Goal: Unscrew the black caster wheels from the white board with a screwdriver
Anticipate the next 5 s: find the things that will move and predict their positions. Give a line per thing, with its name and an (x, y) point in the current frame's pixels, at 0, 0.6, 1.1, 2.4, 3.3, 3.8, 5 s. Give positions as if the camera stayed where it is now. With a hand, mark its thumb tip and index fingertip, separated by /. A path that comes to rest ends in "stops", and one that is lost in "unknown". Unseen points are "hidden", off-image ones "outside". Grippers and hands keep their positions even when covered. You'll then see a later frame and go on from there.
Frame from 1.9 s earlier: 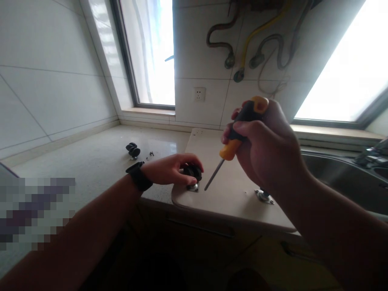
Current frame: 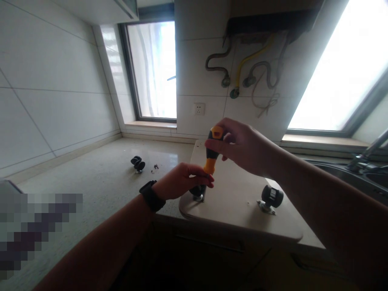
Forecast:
left hand: (211, 182)/(215, 180) (212, 181)/(212, 180) (214, 181)/(206, 180) (213, 182)/(210, 181) (215, 184)/(213, 179) (212, 183)/(212, 183) (214, 188)/(217, 181)
right hand: (205, 146)/(212, 142) (207, 146)/(210, 141) (204, 148)/(202, 131) (208, 141)/(205, 126) (211, 146)/(203, 131) (210, 141)/(205, 124) (204, 149)/(207, 130)

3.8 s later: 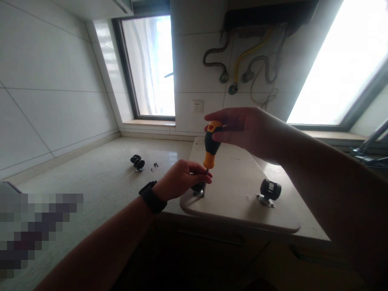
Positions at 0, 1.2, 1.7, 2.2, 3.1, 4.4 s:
left hand: (212, 179)/(212, 178) (213, 184)/(217, 177) (214, 183)/(209, 183) (219, 185)/(203, 180) (213, 176)/(206, 175) (213, 178)/(214, 173)
right hand: (208, 137)/(203, 120) (202, 145)/(206, 127) (199, 135)/(208, 136) (202, 141)/(212, 130) (208, 135)/(213, 122) (213, 133)/(206, 118)

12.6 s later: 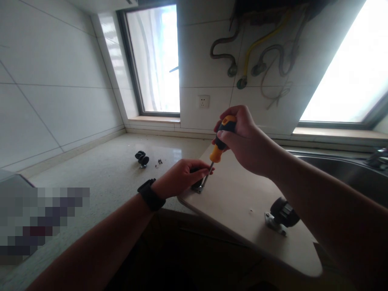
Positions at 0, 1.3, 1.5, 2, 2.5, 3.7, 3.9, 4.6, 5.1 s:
orange and black screwdriver: (218, 150) (212, 148) (212, 148) (209, 148) (208, 146) (208, 147) (208, 147) (212, 147) (210, 140)
left hand: (210, 172)/(214, 172) (210, 171)/(216, 169) (210, 171)/(216, 166) (211, 171)/(211, 172) (213, 169)/(207, 172) (213, 168)/(213, 166) (214, 168)/(208, 168) (214, 164)/(215, 163) (217, 165)/(204, 166)
right hand: (219, 135)/(222, 120) (200, 136)/(215, 120) (201, 136)/(214, 119) (205, 138)/(200, 118) (207, 132)/(204, 112) (203, 134)/(206, 117) (202, 132)/(200, 119) (204, 126)/(204, 117) (203, 124)/(200, 116)

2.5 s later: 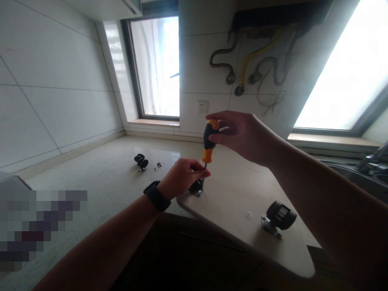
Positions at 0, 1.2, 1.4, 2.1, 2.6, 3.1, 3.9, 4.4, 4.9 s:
orange and black screwdriver: (208, 151) (208, 152) (208, 152) (211, 152) (210, 146) (212, 138) (201, 132) (205, 134) (211, 134)
left hand: (212, 173)/(207, 176) (213, 171)/(212, 170) (213, 172)/(207, 172) (213, 169)/(214, 167) (216, 169)/(203, 170) (218, 168)/(204, 167) (202, 155)/(197, 155) (204, 156)/(199, 156) (205, 156)/(206, 155)
right hand: (207, 138)/(205, 119) (203, 140)/(206, 123) (203, 138)/(201, 126) (205, 132)/(205, 124) (204, 131)/(201, 123) (219, 129)/(210, 120) (201, 126)/(203, 120) (209, 129)/(210, 121) (215, 130)/(214, 119)

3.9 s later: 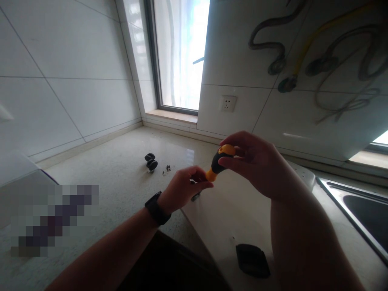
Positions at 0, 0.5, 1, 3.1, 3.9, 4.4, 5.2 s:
orange and black screwdriver: (215, 168) (221, 171) (231, 175) (200, 180) (203, 179) (206, 177) (242, 159)
left hand: (214, 186)/(208, 182) (217, 187)/(211, 183) (218, 190)/(220, 186) (202, 195)/(199, 189) (200, 193)/(200, 192) (202, 192)/(200, 186) (177, 166)/(181, 162)
right hand: (216, 162)/(222, 148) (229, 166)/(233, 150) (238, 170)/(239, 151) (196, 188)/(204, 161) (200, 188)/(205, 158) (203, 186)/(210, 157) (244, 159)/(272, 150)

